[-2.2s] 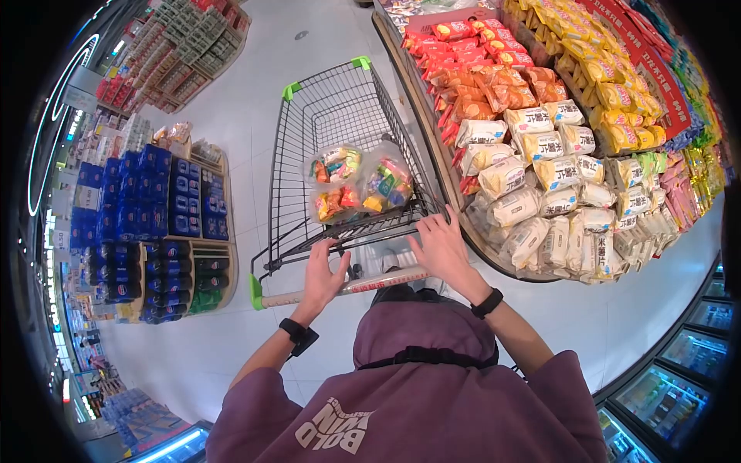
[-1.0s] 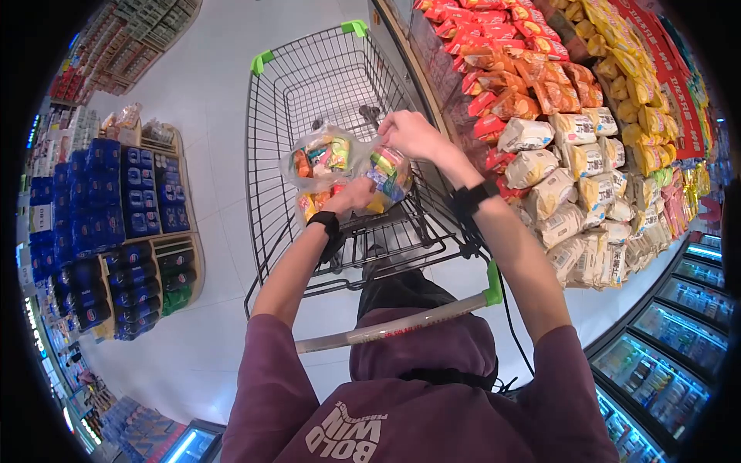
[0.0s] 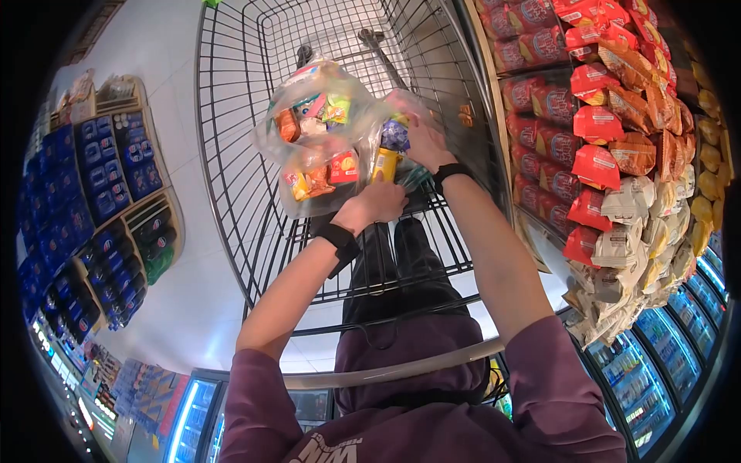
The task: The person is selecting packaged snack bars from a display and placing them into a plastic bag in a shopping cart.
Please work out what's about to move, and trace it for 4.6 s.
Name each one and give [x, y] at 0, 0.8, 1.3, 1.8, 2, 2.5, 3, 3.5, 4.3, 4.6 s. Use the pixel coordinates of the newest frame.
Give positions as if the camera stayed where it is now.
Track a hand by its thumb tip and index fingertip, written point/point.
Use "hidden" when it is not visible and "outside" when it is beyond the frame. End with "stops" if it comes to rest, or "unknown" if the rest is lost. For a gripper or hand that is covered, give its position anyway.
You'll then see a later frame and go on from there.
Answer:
blue snack bar packet: [395, 135] [398, 136] [396, 155] [449, 316] [493, 331] [526, 374] [506, 376] [452, 372] [495, 383] [557, 362]
clear plastic bag of assorted snacks: [397, 145] [405, 149] [425, 166] stops
left hand: [404, 202]/[397, 201] [406, 173]/[394, 172] [428, 230]/[399, 177] [499, 428]/[490, 399] [520, 429]/[512, 400] outside/[533, 445] [507, 460]/[508, 442] [433, 444]/[418, 423] [433, 374]/[416, 365] [531, 418]/[535, 398]
right hand: [411, 149]/[411, 120] [391, 123]/[400, 121] [406, 215]/[431, 201] [497, 426]/[514, 386] [519, 434]/[542, 403] [565, 450]/[581, 425] [548, 446]/[559, 421] [475, 454]/[482, 434] [515, 442]/[522, 424] [584, 426]/[593, 410]

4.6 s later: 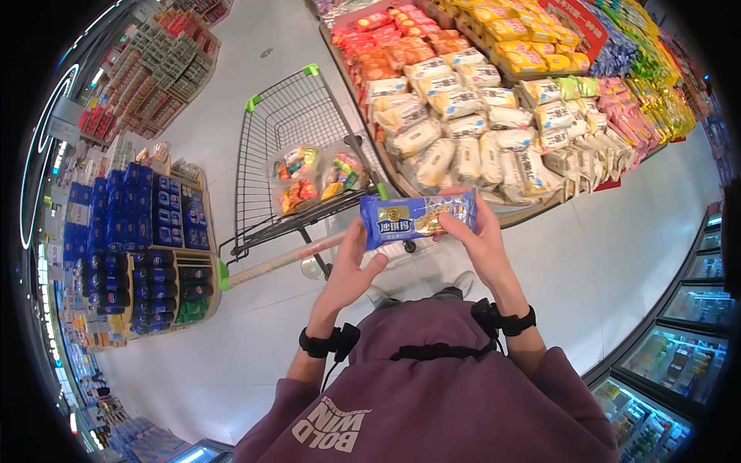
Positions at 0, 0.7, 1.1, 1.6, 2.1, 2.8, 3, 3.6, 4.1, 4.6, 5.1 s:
blue snack bar packet: [418, 216] [568, 219] [540, 175] [554, 131] [605, 135] [626, 139] [623, 142] [621, 151] [624, 181] [627, 196] [661, 140]
left hand: [386, 253]/[372, 218] [551, 230]/[552, 199] [537, 179]/[521, 159] [530, 126]/[525, 120] [607, 145]/[586, 131] [633, 137]/[608, 123] [624, 139]/[610, 134] [624, 157]/[614, 151] [609, 194]/[619, 177] [626, 209]/[619, 191] [663, 149]/[660, 133]
right hand: [441, 216]/[441, 195] [573, 231]/[584, 208] [553, 176]/[550, 148] [577, 145]/[578, 110] [620, 144]/[616, 116] [633, 151]/[628, 129] [633, 141]/[621, 141] [630, 153]/[619, 149] [637, 197]/[630, 169] [636, 206]/[630, 185] [664, 149]/[660, 130]

